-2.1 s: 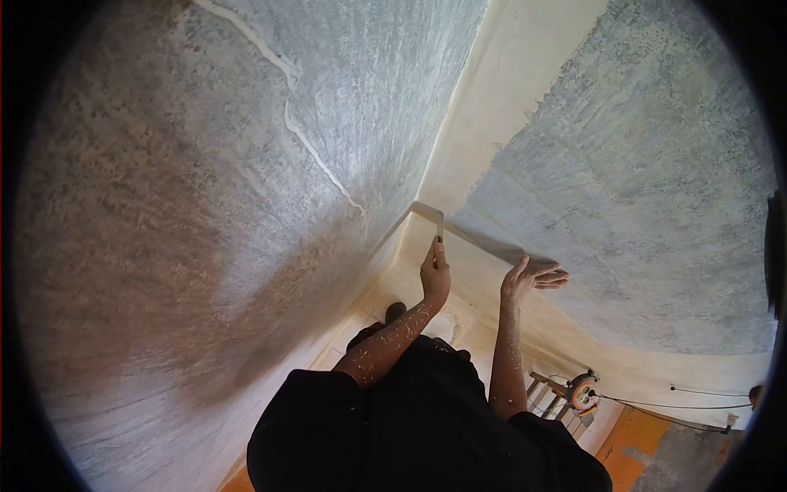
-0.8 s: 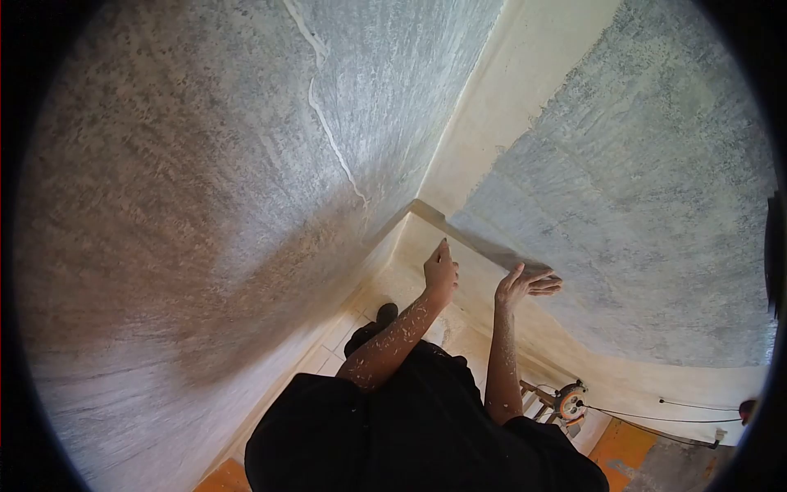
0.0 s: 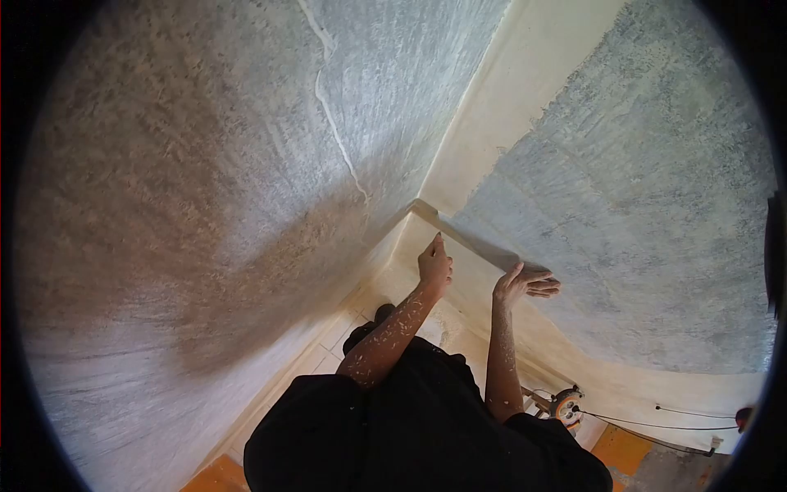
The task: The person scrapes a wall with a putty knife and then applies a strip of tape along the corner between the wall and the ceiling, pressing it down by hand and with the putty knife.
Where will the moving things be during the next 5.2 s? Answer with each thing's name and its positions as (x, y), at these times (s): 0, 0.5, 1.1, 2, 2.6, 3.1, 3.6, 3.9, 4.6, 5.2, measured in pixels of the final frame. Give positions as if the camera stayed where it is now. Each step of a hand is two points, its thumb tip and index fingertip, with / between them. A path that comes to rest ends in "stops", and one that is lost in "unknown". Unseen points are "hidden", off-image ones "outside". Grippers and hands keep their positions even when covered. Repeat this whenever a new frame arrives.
putty knife: (439, 231) (436, 232) (426, 230) (418, 231) (419, 230) (420, 235) (425, 237) (420, 233) (422, 233) (417, 239)
left hand: (438, 237)/(445, 240) (436, 234)/(443, 234) (426, 238)/(438, 248) (414, 232)/(417, 248) (416, 232)/(412, 252) (419, 237)/(414, 256) (424, 247)/(418, 252) (421, 244)/(416, 252) (423, 240)/(416, 249) (415, 247)/(409, 253)

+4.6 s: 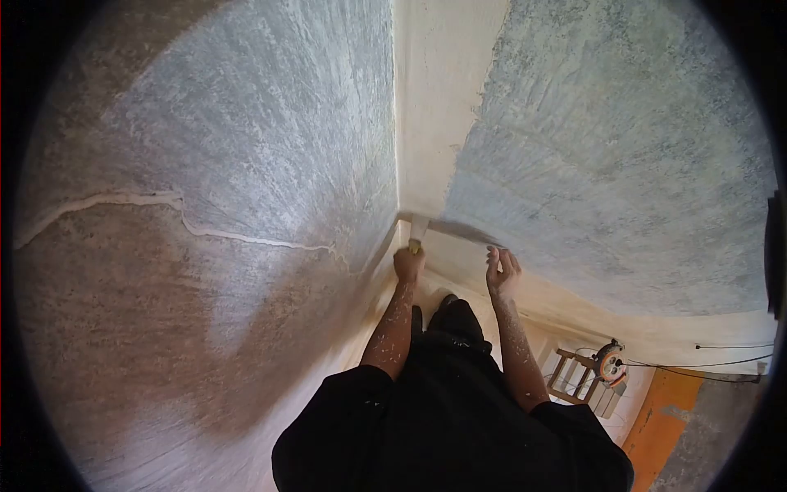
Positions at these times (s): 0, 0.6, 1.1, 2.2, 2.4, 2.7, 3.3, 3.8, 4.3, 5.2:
left hand: (418, 246)/(415, 256) (413, 254)/(409, 261) (413, 252)/(409, 260) (412, 256)/(406, 262) (416, 251)/(412, 256) (415, 253)/(412, 260) (419, 250)/(414, 258) (421, 233)/(416, 240) (409, 244)/(404, 252) (412, 250)/(408, 258)
right hand: (494, 251)/(495, 246) (498, 229)/(489, 243) (497, 231)/(488, 242) (509, 234)/(485, 242) stops

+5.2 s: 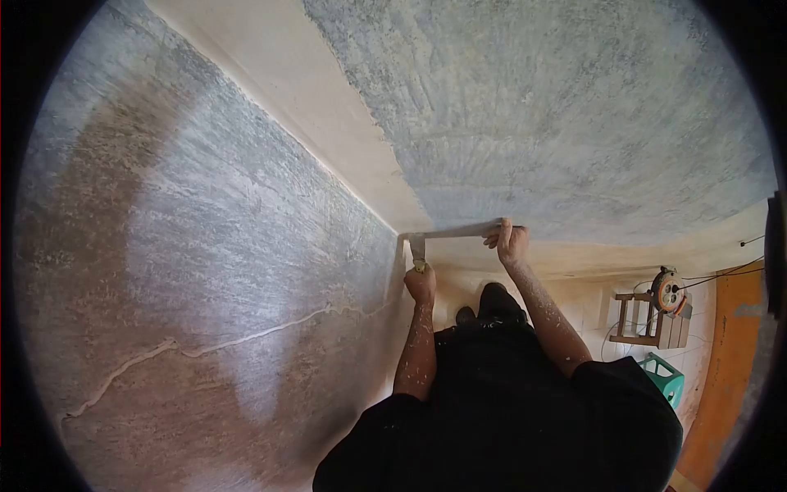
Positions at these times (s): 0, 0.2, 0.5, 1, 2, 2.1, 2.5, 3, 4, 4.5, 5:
putty knife: (418, 256) (417, 255) (418, 258) (417, 260) (420, 259) (421, 260) (421, 257) (416, 238) (422, 255) (430, 262) (432, 254)
left hand: (427, 265)/(427, 274) (427, 264)/(427, 272) (425, 268)/(425, 277) (424, 270)/(425, 279) (427, 267)/(428, 276) (426, 269)/(426, 278) (428, 266)/(428, 274) (426, 241)/(428, 250) (428, 262)/(429, 271) (435, 273)/(433, 280) (442, 263)/(441, 272)
right hand: (504, 217)/(490, 237) (504, 215)/(489, 235) (505, 220)/(490, 239) (504, 218)/(489, 238) (503, 218)/(487, 236) (503, 217)/(488, 236) (503, 217)/(488, 236) (503, 217)/(488, 235) (503, 216)/(487, 236) (512, 223)/(493, 236) (534, 220)/(512, 227)

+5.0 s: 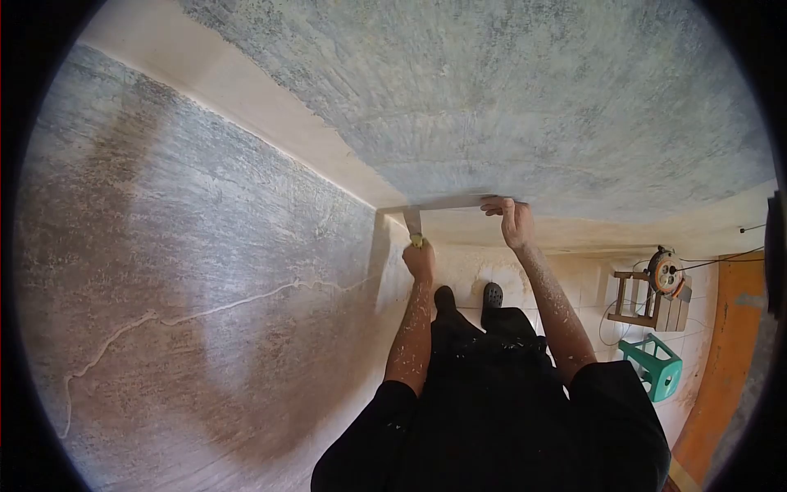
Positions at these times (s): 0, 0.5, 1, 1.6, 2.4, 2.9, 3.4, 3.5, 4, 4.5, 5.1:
left hand: (424, 239)/(424, 248) (419, 234)/(421, 243) (418, 244)/(419, 252) (410, 246)/(411, 252) (417, 247)/(418, 256) (416, 249)/(416, 255) (418, 247)/(419, 254) (418, 245)/(418, 252) (419, 247)/(419, 254) (416, 244)/(417, 252) (410, 247)/(412, 254)

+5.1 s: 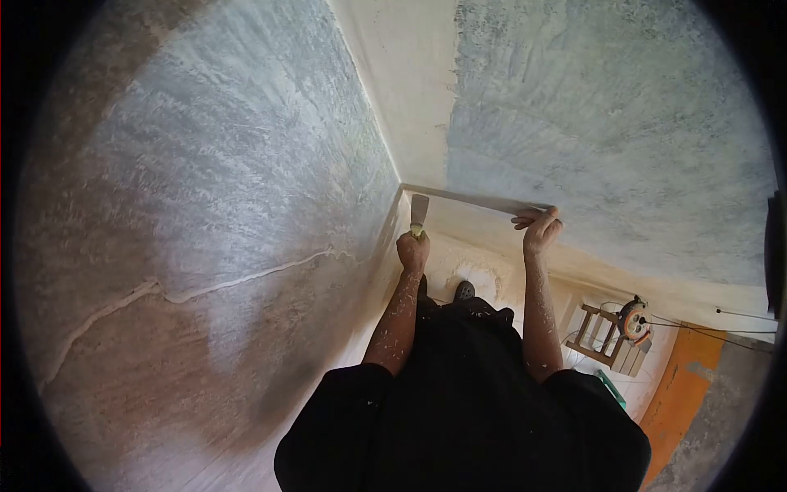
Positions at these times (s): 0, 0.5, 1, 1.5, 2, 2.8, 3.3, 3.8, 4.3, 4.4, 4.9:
putty knife: (418, 218) (423, 216) (418, 213) (414, 215) (412, 213) (412, 214) (413, 213) (414, 221) (422, 216) (417, 214) (430, 198)
left hand: (422, 231)/(420, 239) (424, 227)/(422, 234) (423, 226)/(421, 234) (417, 227)/(415, 235) (416, 226)/(415, 236) (417, 225)/(415, 232) (418, 225)/(416, 233) (418, 232)/(415, 241) (426, 225)/(423, 233) (421, 225)/(419, 234) (432, 204)/(429, 208)

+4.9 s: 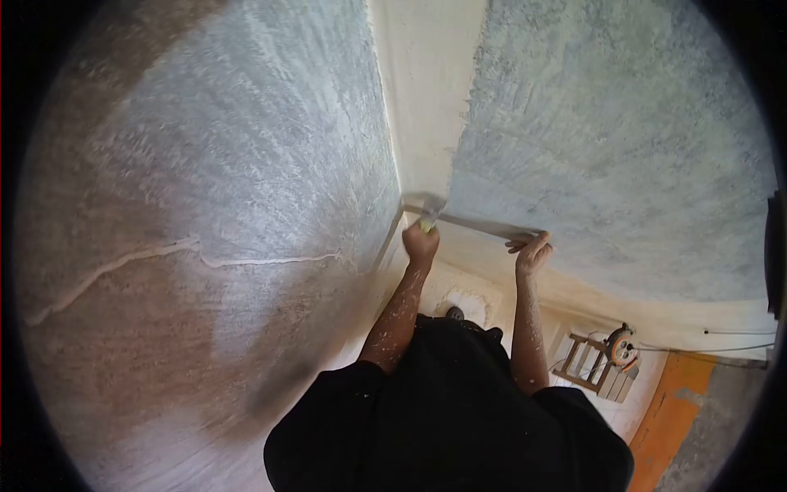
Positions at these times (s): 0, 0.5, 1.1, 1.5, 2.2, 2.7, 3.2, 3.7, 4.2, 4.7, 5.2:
putty knife: (429, 219) (423, 235) (423, 236) (421, 240) (423, 238) (420, 239) (412, 233) (416, 234) (411, 233) (419, 233) (424, 237)
left hand: (431, 225)/(428, 229) (421, 243)/(420, 250) (421, 246)/(419, 253) (422, 248)/(419, 253) (426, 243)/(424, 246) (422, 249)/(420, 253) (415, 244)/(412, 253) (418, 242)/(415, 251) (414, 241)/(412, 250) (421, 242)/(417, 250) (426, 243)/(424, 248)

